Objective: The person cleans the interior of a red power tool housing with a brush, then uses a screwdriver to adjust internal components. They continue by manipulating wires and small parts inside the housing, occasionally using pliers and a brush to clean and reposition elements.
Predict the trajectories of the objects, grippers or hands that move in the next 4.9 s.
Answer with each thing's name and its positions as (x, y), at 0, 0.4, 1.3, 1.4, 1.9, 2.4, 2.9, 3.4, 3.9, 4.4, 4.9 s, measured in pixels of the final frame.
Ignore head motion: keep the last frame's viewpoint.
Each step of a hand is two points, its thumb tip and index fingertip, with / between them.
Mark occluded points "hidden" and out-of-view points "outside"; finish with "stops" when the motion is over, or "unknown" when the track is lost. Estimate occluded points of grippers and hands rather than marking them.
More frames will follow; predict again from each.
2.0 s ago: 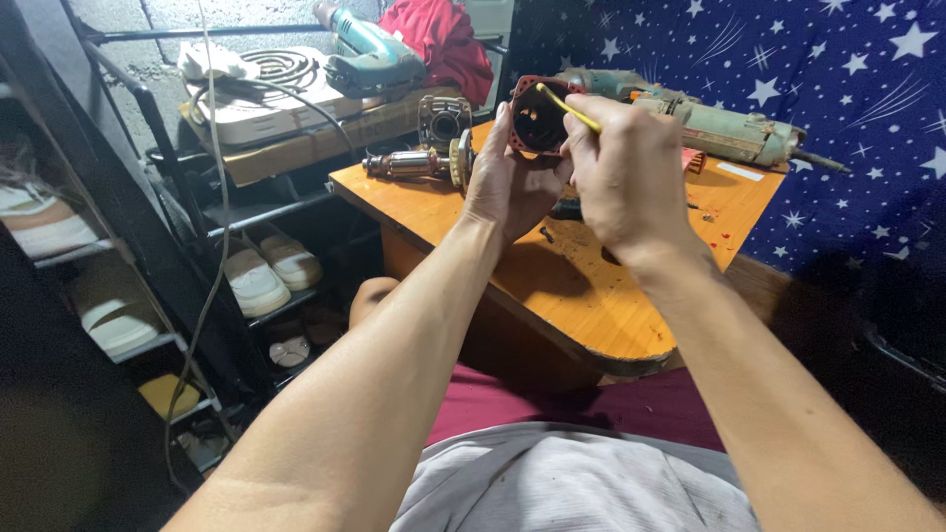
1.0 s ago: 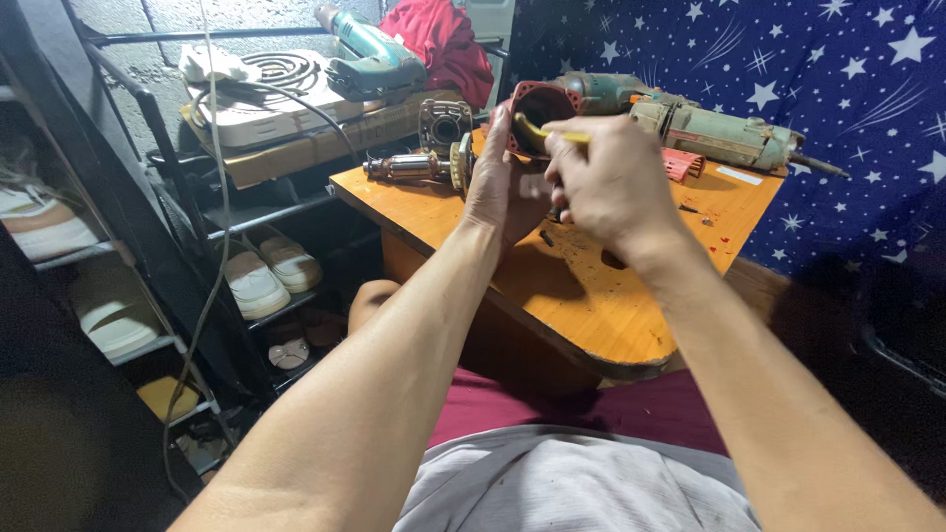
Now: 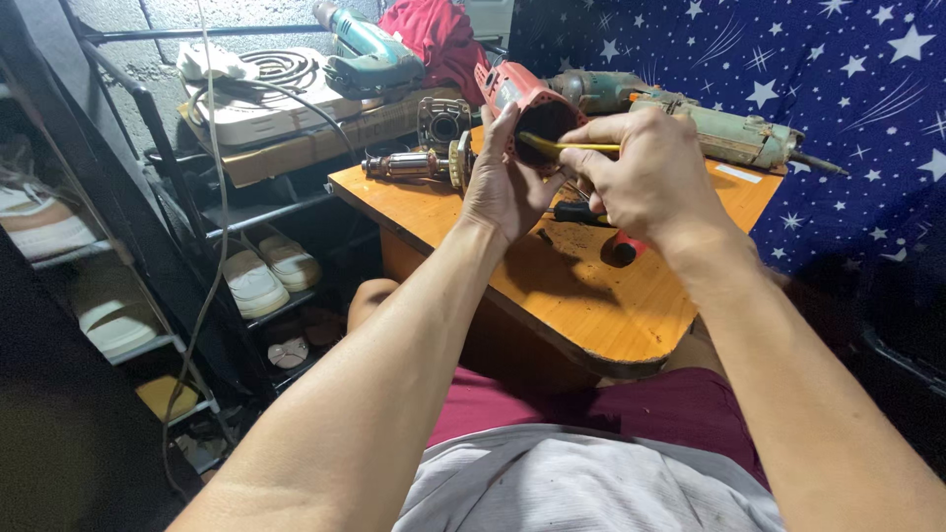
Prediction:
yellow paintbrush: (560, 146) (562, 150) (596, 165) (600, 167) (625, 157) (639, 147) (602, 106) (584, 102) (578, 106) (574, 119) (571, 123)
left hand: (508, 110)/(517, 88) (511, 110)/(494, 86) (510, 104)/(539, 97) (506, 108)/(546, 97) (496, 103)/(532, 92) (493, 107)/(540, 89) (490, 108)/(523, 98) (512, 111)/(517, 94) (515, 116)/(516, 98) (503, 116)/(541, 103) (505, 136)/(550, 116)
right hand: (568, 150)/(570, 140) (583, 143)/(574, 146) (619, 169)/(602, 173) (633, 164)/(604, 169) (652, 153)/(643, 161) (655, 148)/(652, 162) (633, 95)/(620, 104) (596, 100)/(585, 116) (584, 94)/(575, 106) (597, 97)/(585, 127) (594, 105)/(588, 134)

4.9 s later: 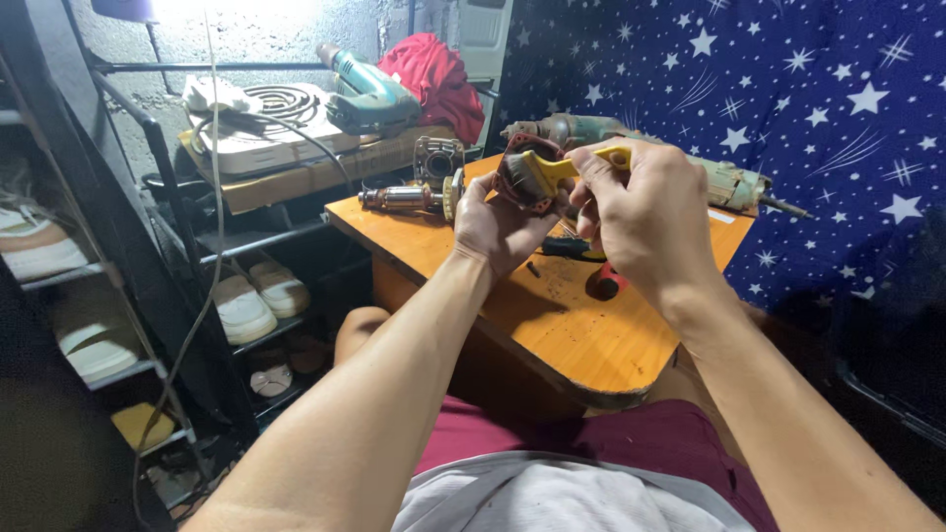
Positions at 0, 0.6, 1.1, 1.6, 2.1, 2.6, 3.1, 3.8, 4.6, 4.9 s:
yellow paintbrush: (559, 170) (549, 159) (542, 177) (547, 179) (543, 180) (553, 183) (551, 175) (572, 170) (576, 170) (635, 148)
left hand: (498, 176)/(539, 159) (494, 174)/(535, 155) (495, 171)/(540, 162) (494, 171)/(529, 151) (492, 169)/(507, 138) (492, 171)/(504, 141) (490, 168)/(494, 144) (500, 162)/(501, 140) (507, 164)/(502, 134) (508, 169)/(523, 131)
right hand: (579, 156)/(574, 180) (563, 150)/(554, 152) (549, 165)/(543, 171) (567, 161)/(563, 186) (550, 176)/(544, 178) (576, 160)/(565, 198) (578, 149)/(566, 186) (599, 156)/(578, 168) (592, 166)/(580, 161) (691, 157)/(661, 159)

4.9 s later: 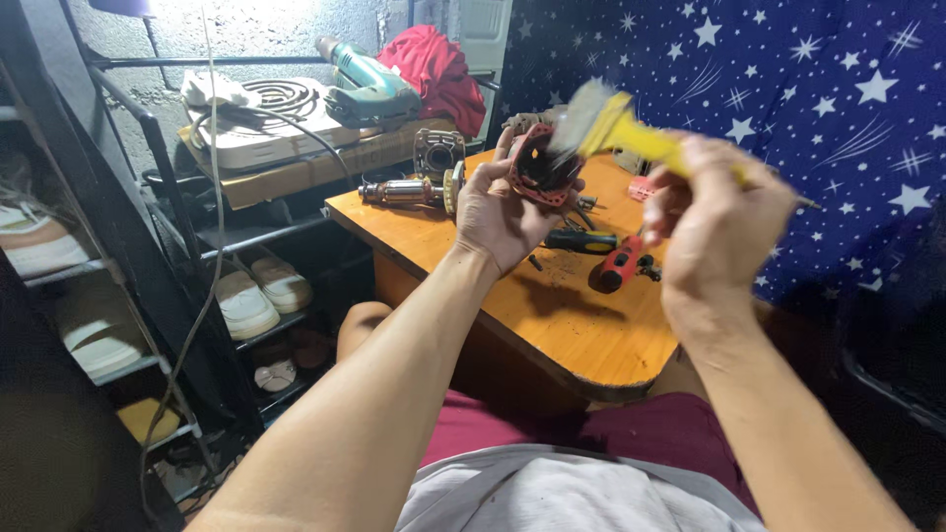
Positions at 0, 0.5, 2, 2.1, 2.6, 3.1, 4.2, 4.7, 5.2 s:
red power tool housing: (542, 164) (519, 160) (535, 162) (538, 162) (542, 164) (542, 167) (539, 156) (541, 161) (531, 162)
yellow paintbrush: (639, 137) (587, 214) (544, 274) stops
long thin screw: hidden hidden hidden hidden (604, 195) (595, 197) (522, 182) hidden hidden
left hand: (509, 161)/(524, 123) (478, 140)/(519, 132) (492, 138)/(530, 136) (495, 140)/(530, 138) (501, 141)/(532, 137) (503, 141)/(522, 131) (506, 145)/(504, 126) (521, 145)/(519, 122) (509, 156)/(525, 158)
right hand: (695, 146)/(665, 149) (592, 243)/(598, 230) (578, 219)/(606, 213) (572, 223)/(605, 218) (622, 206)/(618, 220) (618, 210)/(609, 211) (530, 175)/(536, 168) (532, 169)/(538, 165) (530, 175)/(538, 181)

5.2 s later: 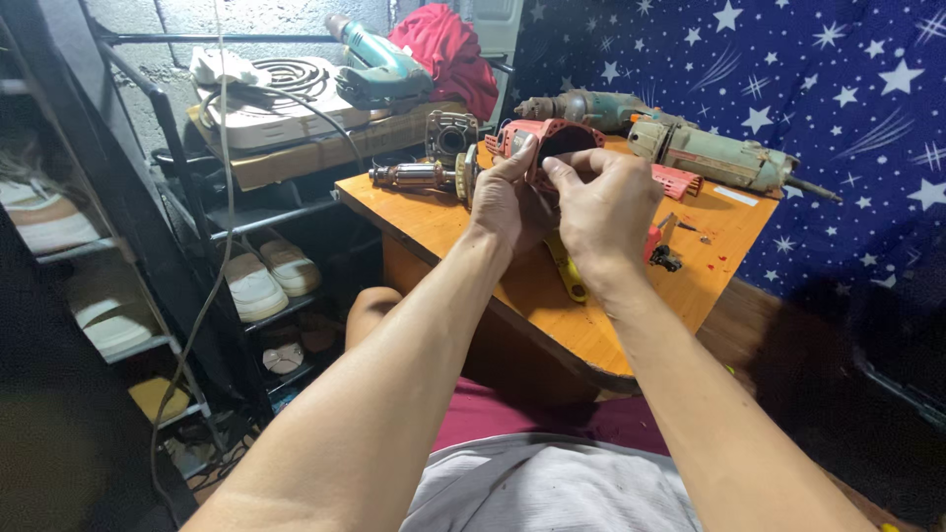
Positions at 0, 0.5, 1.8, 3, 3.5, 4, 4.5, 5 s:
red-handled screwdriver: (655, 239) (655, 239) (655, 239) (655, 239) (655, 239) (641, 219) (627, 198) (614, 178)
left hand: (525, 140)/(541, 142) (529, 148)/(555, 154) (535, 151)/(559, 152) (546, 148)/(561, 145) (542, 147)/(565, 150) (511, 136)/(555, 129) (506, 128)/(554, 122) (505, 130)/(557, 129)
right hand: (547, 159)/(555, 165) (549, 159)/(553, 188) (550, 163)/(564, 165) (558, 162)/(566, 172) (558, 161)/(568, 158) (623, 221)/(655, 236) (627, 228)/(657, 242) (615, 191)/(634, 202)

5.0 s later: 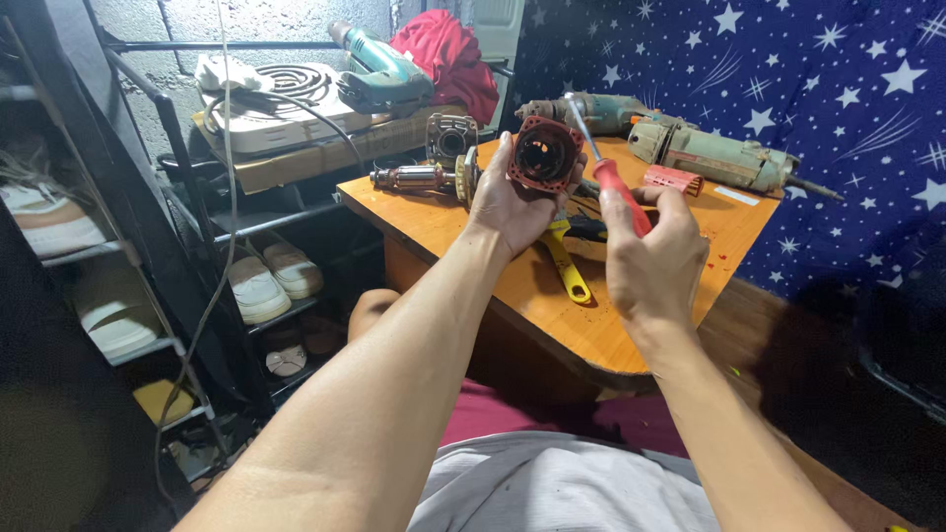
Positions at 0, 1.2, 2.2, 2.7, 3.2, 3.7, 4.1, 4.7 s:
red power tool housing: (544, 155) (520, 146) (531, 151) (535, 157) (536, 157) (537, 164) stops
red-handled screwdriver: (609, 176) (566, 197) (557, 201) stops
left hand: (503, 131)/(555, 130) (482, 144)/(515, 125) (495, 156)/(528, 139) (506, 155)/(528, 141) (502, 153)/(531, 140) (512, 159)/(530, 148) (513, 161)/(525, 149) (511, 162)/(534, 151)
right hand: (611, 190)/(631, 200) (579, 214)/(589, 225) (570, 226)/(587, 219) (562, 220)/(575, 211) (560, 223)/(573, 213) (561, 226)/(575, 197) (556, 228)/(604, 225) (557, 211)/(591, 230)

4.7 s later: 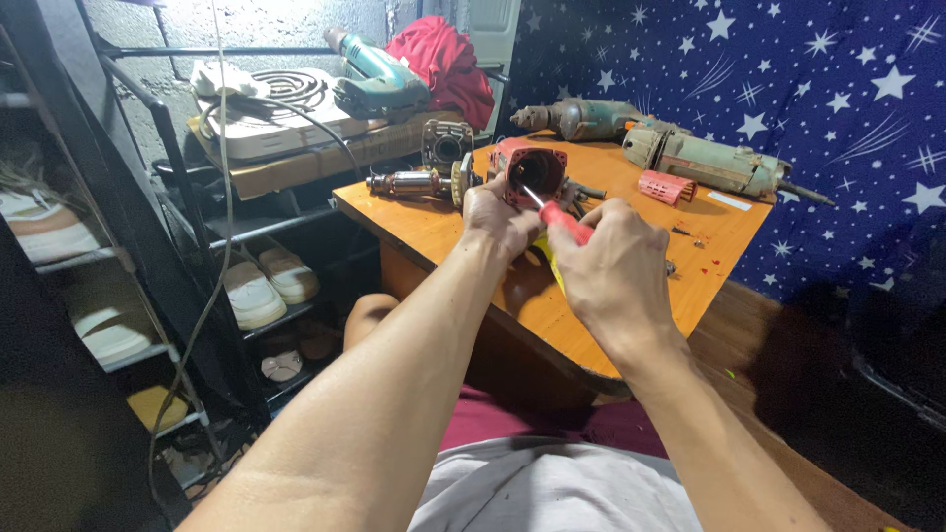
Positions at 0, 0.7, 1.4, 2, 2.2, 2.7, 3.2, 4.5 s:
left hand: (507, 169)/(530, 157) (509, 171)/(522, 157) (508, 170)/(524, 156) (507, 172)/(514, 162) (509, 169)/(514, 156) (507, 177)/(507, 167) stops
right hand: (553, 219)/(586, 237) (529, 218)/(586, 223) (546, 223)/(576, 236) (534, 203)/(527, 228) (519, 230)/(544, 258) (529, 228)/(554, 270) (531, 229)/(545, 256) (543, 218)/(549, 251)

